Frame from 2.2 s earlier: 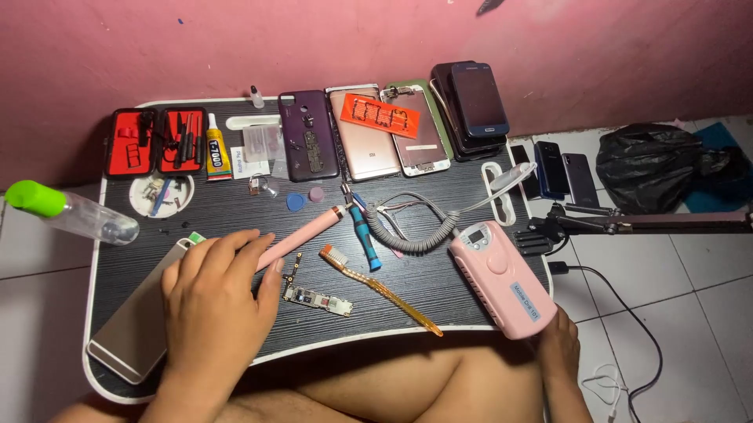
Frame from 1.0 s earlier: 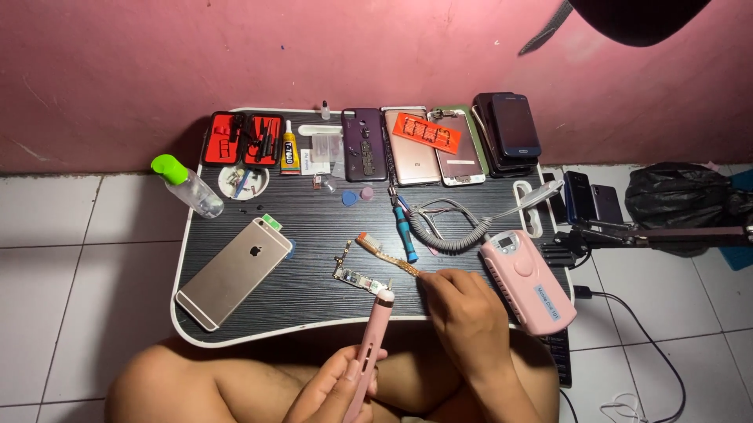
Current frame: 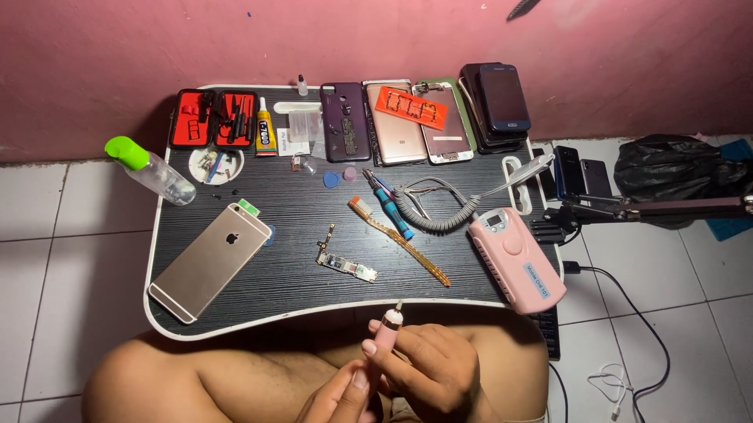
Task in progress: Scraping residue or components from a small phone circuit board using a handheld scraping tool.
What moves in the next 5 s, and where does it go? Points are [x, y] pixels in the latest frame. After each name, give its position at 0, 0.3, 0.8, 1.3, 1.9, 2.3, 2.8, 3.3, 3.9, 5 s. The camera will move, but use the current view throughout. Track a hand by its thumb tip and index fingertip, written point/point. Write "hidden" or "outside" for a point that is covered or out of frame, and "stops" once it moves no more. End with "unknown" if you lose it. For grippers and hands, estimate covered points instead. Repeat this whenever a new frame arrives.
pink pen-shaped rotary tool: [374, 370] [370, 369] [378, 367] [378, 369] [495, 320] [459, 311] [455, 301] [399, 312] [393, 312] [401, 300]
small phone circuit board: [346, 267] [346, 267] [346, 267] [346, 267] [348, 271] [346, 264] [332, 270] [318, 261] [318, 261] [325, 256]
left hand: [388, 375]/[409, 369] [372, 369]/[395, 362] [372, 384]/[398, 374] [375, 380]/[401, 385] [356, 301]/[356, 272] [343, 270]/[352, 260] [348, 287]/[333, 264] [377, 305]/[375, 295] [372, 304]/[378, 300] [326, 268]/[316, 245]
right hand: [379, 367]/[371, 343] [379, 370]/[370, 342] [376, 372]/[374, 341] [382, 373]/[376, 345] [472, 303]/[470, 293] [430, 296]/[442, 295] [439, 292]/[443, 289] [394, 329]/[396, 279] [392, 329]/[401, 278] [380, 300]/[365, 293]

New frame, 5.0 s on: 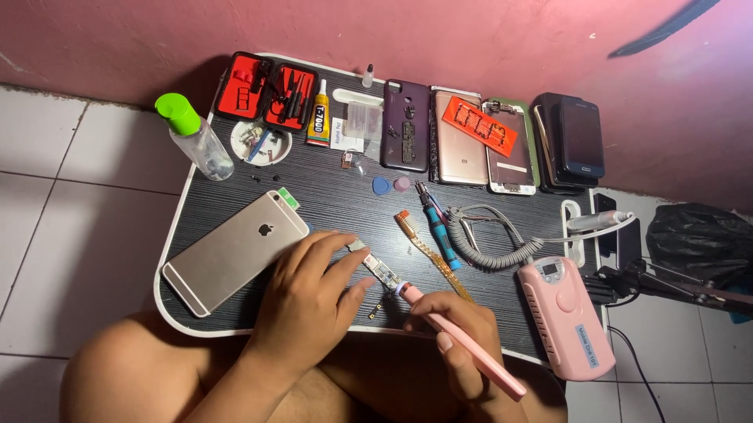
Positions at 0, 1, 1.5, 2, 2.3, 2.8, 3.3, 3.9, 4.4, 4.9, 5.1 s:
pink pen-shaped rotary tool: [461, 340] [448, 323] [449, 323] [451, 321] [455, 323] [460, 323] [457, 325] stops
small phone circuit board: [376, 268] [382, 260] [382, 259] [384, 257] stops
left hand: [372, 280]/[365, 252] [381, 306]/[380, 247] [382, 306]/[379, 248] [383, 306]/[380, 246] [386, 305]/[375, 239] stops
right hand: [444, 336]/[414, 318] [426, 313]/[411, 319] [426, 314]/[413, 319] [428, 313]/[414, 319] [433, 314]/[416, 318] [443, 319]/[426, 318] [437, 321]/[418, 321] stops

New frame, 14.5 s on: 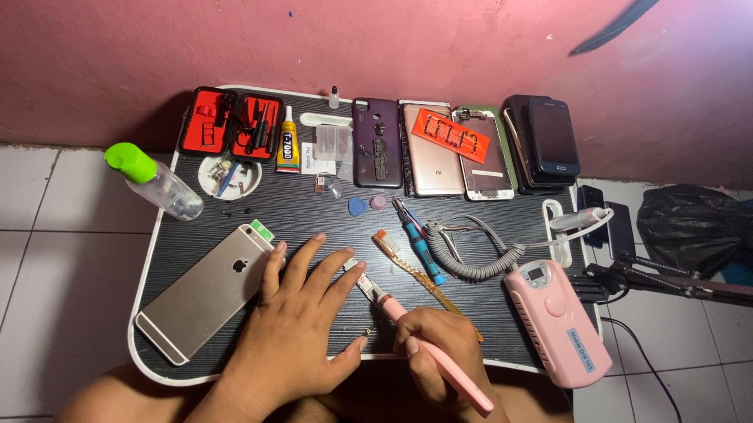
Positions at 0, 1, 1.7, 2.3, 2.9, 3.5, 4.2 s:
pink pen-shaped rotary tool: [437, 352] [432, 356] [436, 356] [442, 354] [447, 371] [444, 360] [439, 353]
right hand: [411, 341]/[405, 350] [409, 345]/[403, 354] [414, 348]/[406, 356] [421, 347]/[407, 352] [405, 342]/[399, 316] [400, 331]/[408, 319] [399, 325]/[405, 314]

